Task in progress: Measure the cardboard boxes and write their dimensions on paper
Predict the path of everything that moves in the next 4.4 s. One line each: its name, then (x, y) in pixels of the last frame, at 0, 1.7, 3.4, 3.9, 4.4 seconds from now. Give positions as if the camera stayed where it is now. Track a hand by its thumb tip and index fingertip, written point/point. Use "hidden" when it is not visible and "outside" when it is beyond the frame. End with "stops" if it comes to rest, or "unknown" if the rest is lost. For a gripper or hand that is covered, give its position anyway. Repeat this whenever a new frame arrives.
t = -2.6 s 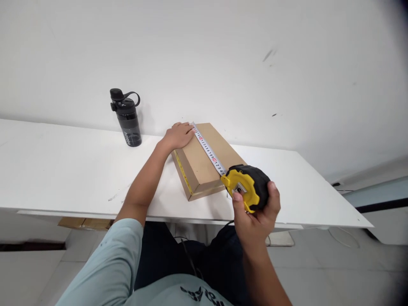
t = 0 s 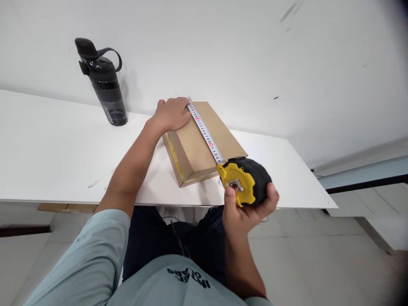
cardboard box with yellow tape: (203, 143) (171, 185) (181, 184) (180, 187) (177, 192)
yellow and black tape measure: (245, 181) hidden hidden (253, 224) (276, 210)
left hand: (187, 113)/(191, 111) (198, 145)/(166, 139) (209, 135)/(190, 148) (211, 133)/(192, 144) (220, 135)/(205, 122)

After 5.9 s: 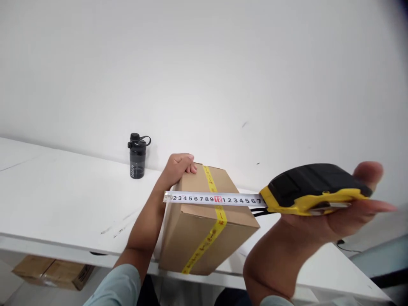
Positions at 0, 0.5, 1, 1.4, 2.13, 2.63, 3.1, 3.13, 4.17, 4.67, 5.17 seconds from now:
cardboard box with yellow tape: (207, 217) (212, 192) (216, 192) (219, 193) (221, 192) (222, 192) (226, 193) (227, 193) (200, 196) (190, 200) (187, 198)
yellow and black tape measure: (314, 190) (301, 179) (294, 173) (290, 175) (285, 176) (286, 175) (309, 174) (311, 174) (206, 179) (200, 181) (202, 184)
red and black pen: (222, 197) (222, 197) (222, 197) (222, 197) (222, 197) (222, 197) (222, 197) (222, 197) (222, 197) (222, 197) (216, 185)
left hand: (193, 155)/(186, 172) (189, 148)/(183, 167) unknown

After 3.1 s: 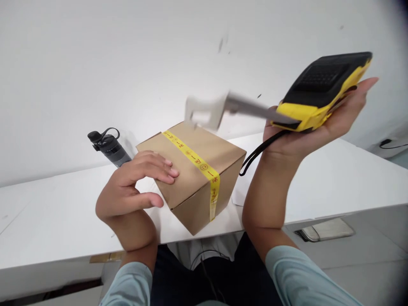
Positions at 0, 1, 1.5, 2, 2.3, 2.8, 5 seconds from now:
cardboard box with yellow tape: (194, 176) (154, 200) (155, 202) (155, 198) (151, 198) (150, 194) (203, 170)
yellow and black tape measure: (322, 92) (193, 151) (190, 154) (192, 157) (192, 157) hidden hidden
red and black pen: hidden (222, 157) (222, 157) (212, 149) (212, 156) (219, 149) (238, 156)
white sheet of paper: (240, 191) (240, 191) (240, 191) (240, 191) (240, 191) (252, 185) (246, 196)
left hand: (167, 207)/(176, 186) (61, 254)/(106, 228) (99, 186)/(119, 176) (106, 183)/(120, 176) (107, 187)/(126, 180) (110, 184)/(130, 178) (187, 240)/(200, 185)
right hand: (373, 80)/(339, 80) (194, 141)/(197, 143) (192, 153)/(197, 151) (193, 150)/(198, 148) (206, 147)/(206, 141) (224, 149)/(228, 146) (235, 154)/(232, 154)

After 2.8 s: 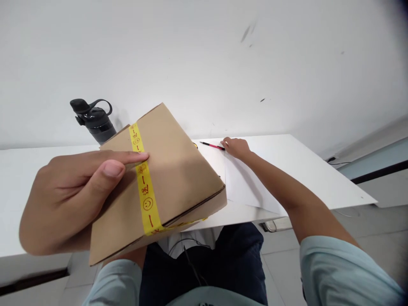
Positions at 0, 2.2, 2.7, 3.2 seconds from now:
cardboard box with yellow tape: (159, 183) (225, 161) (221, 156) (219, 156)
red and black pen: (214, 146) (231, 155) (227, 154) (226, 146)
white sheet of paper: (250, 183) (246, 192) stops
left hand: (116, 164)/(139, 161) (213, 236)/(231, 177) (192, 182)/(202, 171) (132, 170)/(161, 149)
right hand: (219, 146)/(222, 144) (229, 153)/(225, 152) (227, 154)/(224, 155) (225, 153)/(227, 162)

